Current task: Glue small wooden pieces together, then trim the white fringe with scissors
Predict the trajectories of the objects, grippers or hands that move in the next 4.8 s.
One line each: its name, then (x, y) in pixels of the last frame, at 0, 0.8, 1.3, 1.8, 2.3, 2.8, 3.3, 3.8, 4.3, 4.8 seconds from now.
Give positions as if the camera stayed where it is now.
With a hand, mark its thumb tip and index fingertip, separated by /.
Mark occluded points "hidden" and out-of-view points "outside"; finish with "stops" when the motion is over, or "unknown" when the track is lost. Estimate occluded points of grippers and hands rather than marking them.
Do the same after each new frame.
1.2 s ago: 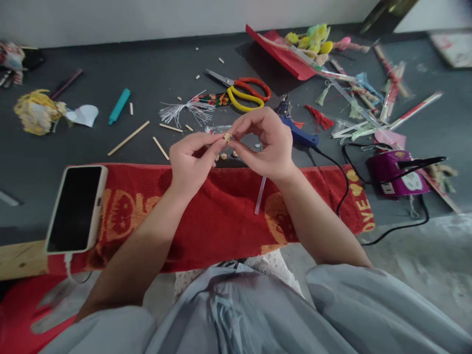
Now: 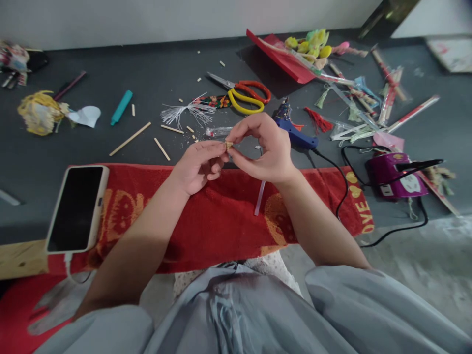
small glued wooden cluster: (229, 146) (204, 126) (207, 127) (205, 128) (200, 124) stops
blue hot glue gun: (291, 130) (285, 128) (282, 125) (317, 84) (270, 101) (253, 117) (256, 119) (258, 118) stops
left hand: (231, 147)/(226, 154) (208, 123)/(210, 132) (208, 128)/(211, 134) (207, 127)/(209, 134) (203, 123)/(204, 129) (200, 123)/(203, 131) (202, 119)/(205, 131) (201, 120)/(206, 129) (203, 120)/(204, 133) (206, 120)/(206, 132)
right hand: (226, 155)/(228, 140) (290, 144)/(295, 127) (287, 138)/(292, 127) (304, 94)/(291, 96) (252, 122)/(257, 130) (242, 137)/(251, 155) (247, 140)/(255, 156) stops

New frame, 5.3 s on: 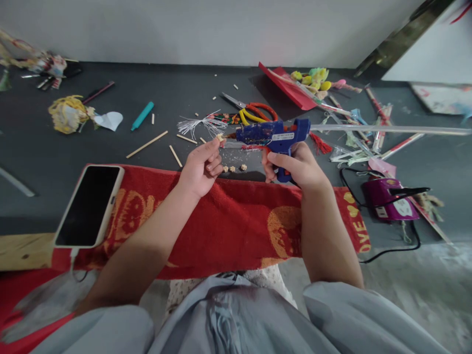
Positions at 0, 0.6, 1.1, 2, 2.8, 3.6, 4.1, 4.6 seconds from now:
small glued wooden cluster: (220, 138) (221, 139) (220, 138) (220, 138) (218, 137) (210, 136) stops
blue hot glue gun: (274, 138) (275, 138) (274, 138) (275, 138) (284, 129) (294, 157) stops
left hand: (223, 135)/(223, 144) (224, 135)/(225, 143) (223, 135)/(225, 143) (222, 136)/(225, 142) (219, 137)/(222, 142) (212, 137)/(215, 142) (212, 138)/(213, 145) (211, 138)/(212, 146)
right hand: (262, 157)/(267, 165) (263, 157)/(267, 167) (262, 156)/(267, 169) (263, 156)/(269, 168) (280, 147)/(282, 140) (234, 117)/(235, 120) (198, 118)/(200, 117) (206, 117)/(207, 116)

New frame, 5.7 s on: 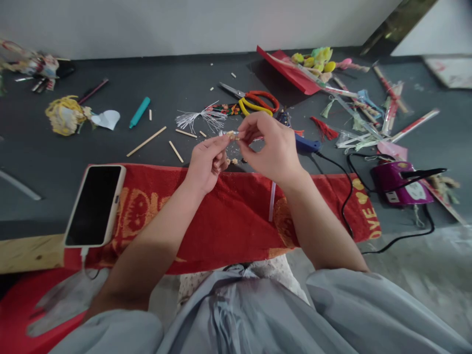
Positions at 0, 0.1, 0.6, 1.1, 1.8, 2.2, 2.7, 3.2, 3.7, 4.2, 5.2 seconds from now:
small glued wooden cluster: (232, 137) (232, 137) (233, 138) (235, 139) (236, 141) (242, 151) (239, 145) (239, 145) (238, 138) stops
left hand: (232, 134)/(230, 143) (233, 133)/(229, 144) (235, 136)/(229, 148) (237, 138)/(229, 146) (240, 138)/(229, 149) (245, 155)/(233, 158) (243, 141)/(230, 151) (244, 142)/(228, 153) (242, 135)/(228, 149) (242, 138)/(230, 146) (240, 135)/(231, 144)
right hand: (243, 141)/(237, 135) (242, 142)/(238, 135) (242, 142)/(242, 135) (239, 141)/(242, 129) (238, 141)/(242, 134) (242, 159)/(236, 153) (238, 154)/(234, 145) (234, 156)/(235, 147) (236, 145)/(231, 139) (237, 142)/(231, 136) (238, 144)/(230, 135)

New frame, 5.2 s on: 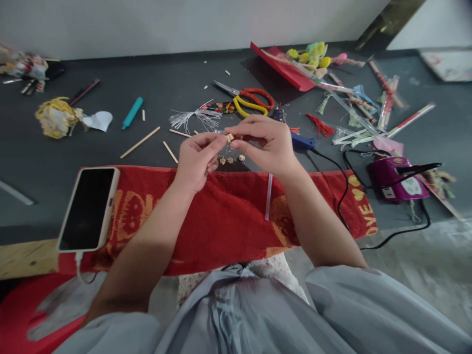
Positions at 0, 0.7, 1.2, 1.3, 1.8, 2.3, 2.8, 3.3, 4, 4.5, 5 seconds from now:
left hand: (233, 134)/(225, 143) (232, 141)/(229, 145) (232, 144)/(229, 144) (232, 145)/(229, 144) (233, 146)/(230, 147) (229, 135)/(225, 140) (230, 140)/(229, 144) (230, 140)/(230, 138) (227, 138)/(228, 137) stops
right hand: (231, 144)/(223, 135) (231, 147)/(231, 140) (233, 151)/(229, 141) (234, 150)/(230, 142) (232, 150)/(230, 143) (231, 144)/(226, 138) (229, 147)/(229, 142) (229, 143)/(228, 138) (229, 145)/(232, 137) (228, 143)/(224, 137) (229, 138)/(222, 134)

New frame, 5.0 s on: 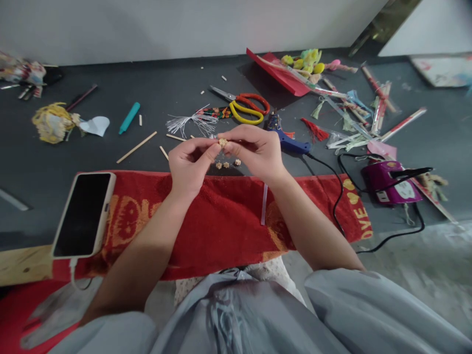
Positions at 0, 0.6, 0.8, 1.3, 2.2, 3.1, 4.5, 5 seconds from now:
small glued wooden cluster: (223, 143) (223, 140) (222, 142) (222, 144) (224, 148) (226, 145) (220, 156) (221, 156)
left hand: (220, 145)/(219, 145) (224, 144)/(218, 138) (225, 147)/(221, 136) (223, 148)/(224, 140) (222, 153)/(226, 144) (227, 149)/(226, 143) (229, 161)/(216, 160) (227, 163)/(219, 157)
right hand: (223, 146)/(217, 141) (225, 137)/(221, 151) (225, 138)/(221, 154) (227, 136)/(222, 154) (219, 148)/(221, 149) (231, 144)/(237, 137) (219, 155)/(222, 159) (240, 117)/(238, 126)

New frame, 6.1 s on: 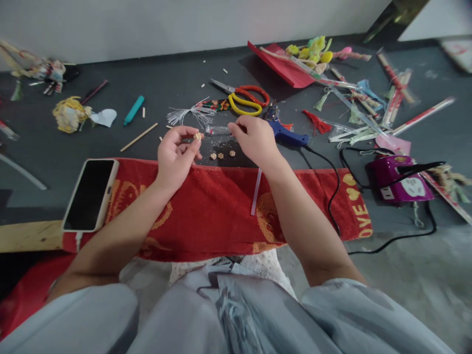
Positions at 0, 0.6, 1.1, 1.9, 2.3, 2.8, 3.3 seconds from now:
small glued wooden cluster: (198, 137) (203, 140) (206, 142) (209, 144) (208, 146) (210, 146) (206, 143)
left hand: (202, 138)/(196, 134) (206, 143)/(203, 137) (209, 145)/(206, 140) (212, 146)/(209, 144) (210, 145)/(209, 146) stops
right hand: (231, 126)/(237, 137) (214, 146)/(206, 136) (212, 140)/(205, 143) (214, 134)/(212, 139) (208, 150)/(204, 148) (219, 129)/(222, 137) (209, 142)/(209, 141)

